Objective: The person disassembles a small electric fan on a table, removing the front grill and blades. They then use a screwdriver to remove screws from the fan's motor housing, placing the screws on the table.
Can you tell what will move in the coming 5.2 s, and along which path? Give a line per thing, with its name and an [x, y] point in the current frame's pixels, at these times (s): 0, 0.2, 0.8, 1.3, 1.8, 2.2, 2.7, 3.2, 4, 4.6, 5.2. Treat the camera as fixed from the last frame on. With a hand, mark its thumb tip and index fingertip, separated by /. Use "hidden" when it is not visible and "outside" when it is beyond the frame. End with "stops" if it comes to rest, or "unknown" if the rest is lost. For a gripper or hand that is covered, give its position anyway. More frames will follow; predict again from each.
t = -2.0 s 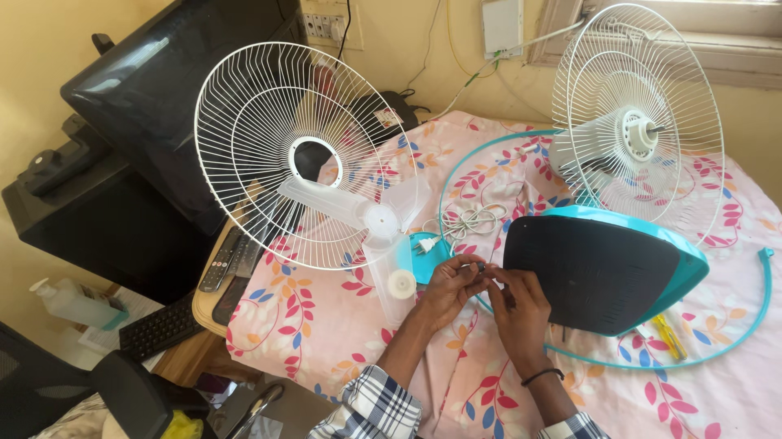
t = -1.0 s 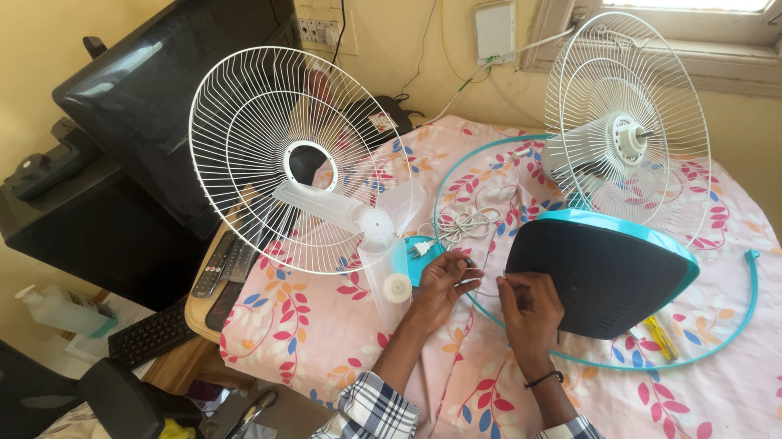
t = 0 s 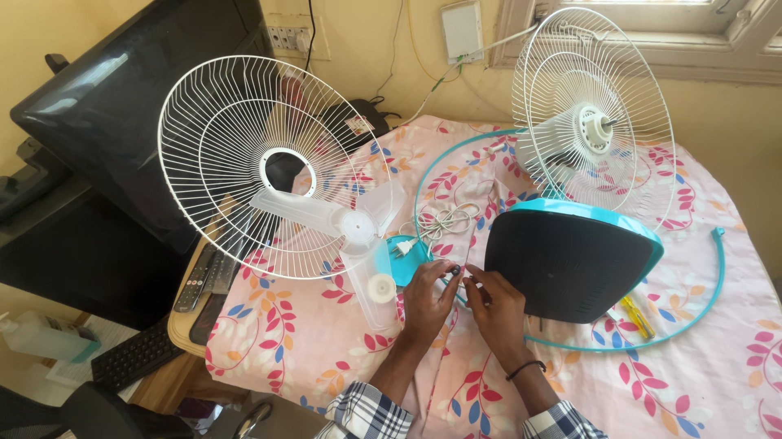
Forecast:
yellow-handled screwdriver: [634, 315] [634, 315] [634, 315] [634, 315] [634, 315] [634, 315] [634, 315] [634, 315] [634, 315] [634, 315] [643, 298]
small black rubber foot: [455, 270] [448, 267] [461, 274] [460, 278] [464, 281] [509, 281] [568, 281] [631, 282] stops
left hand: [459, 275]/[448, 262] [450, 266]/[442, 254] [452, 272]/[450, 254] [433, 260]/[431, 246] [455, 276]/[462, 272] [458, 278]/[462, 271] [455, 278]/[456, 271] [456, 279]/[459, 272] [462, 285]/[465, 275] [468, 288]/[469, 277] [475, 294]/[468, 285]
right hand: [467, 281]/[467, 266] [471, 279]/[468, 270] [465, 284]/[467, 270] [461, 288]/[465, 279] [465, 293]/[470, 283] [600, 329]/[608, 324] [630, 288]/[626, 281] [653, 274]/[655, 268] [644, 289]/[639, 280] [651, 287]/[652, 282] [632, 286]/[637, 278]

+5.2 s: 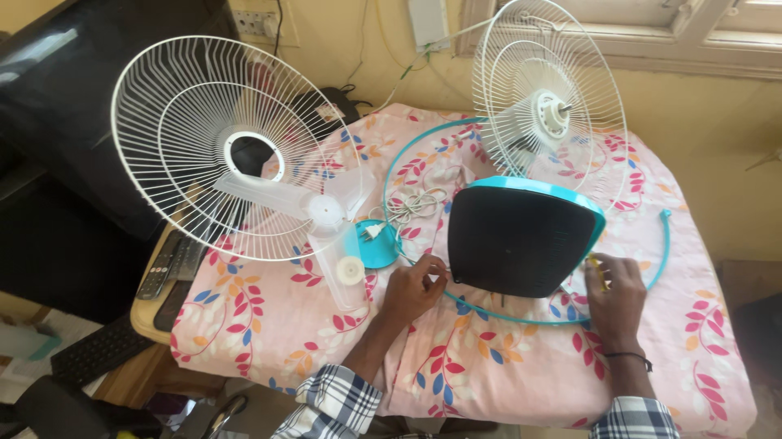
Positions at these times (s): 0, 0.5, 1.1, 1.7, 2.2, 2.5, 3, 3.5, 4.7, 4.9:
table fan body with teal and black base: [524, 215] [524, 215] [528, 214] [512, 199] [496, 187] [501, 184] [504, 185] [508, 186] [521, 196] [519, 193]
yellow-handled screwdriver: [598, 271] [598, 298] [527, 301] [481, 291] [454, 286] [456, 280] [457, 283] [456, 285] [444, 285] [445, 285]
left hand: [445, 276]/[439, 267] [449, 270]/[441, 251] [476, 276]/[477, 240] [467, 251]/[468, 221] [455, 238]/[461, 215] [457, 237]/[463, 222] [459, 237]/[463, 225] [460, 237]/[465, 225] [468, 243]/[472, 222] [466, 242]/[469, 218]
right hand: [591, 264]/[595, 256] [591, 299]/[606, 302] [528, 307]/[539, 298] [492, 305]/[502, 300] [462, 290]/[468, 287] [463, 287]/[469, 282] [461, 290]/[468, 285] [457, 291]/[465, 285] [442, 310]/[440, 297] [443, 310]/[440, 299]

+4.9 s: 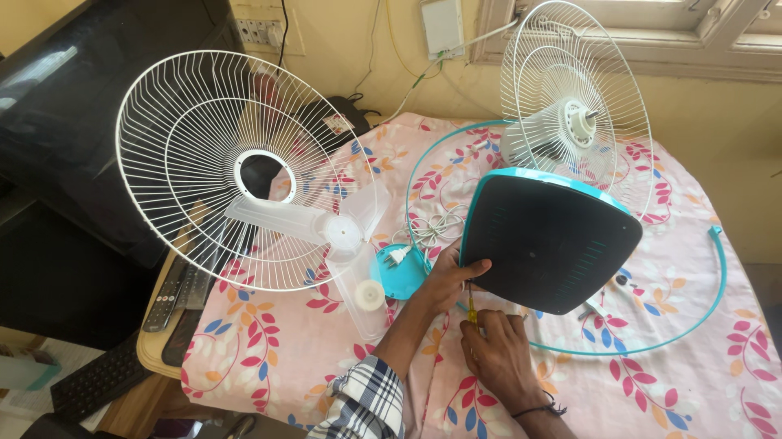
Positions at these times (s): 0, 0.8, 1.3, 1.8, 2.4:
right hand: [467, 338]/[464, 326] [467, 327]/[477, 315] [473, 335]/[467, 322] [460, 336]/[464, 316] [469, 339]/[463, 327]

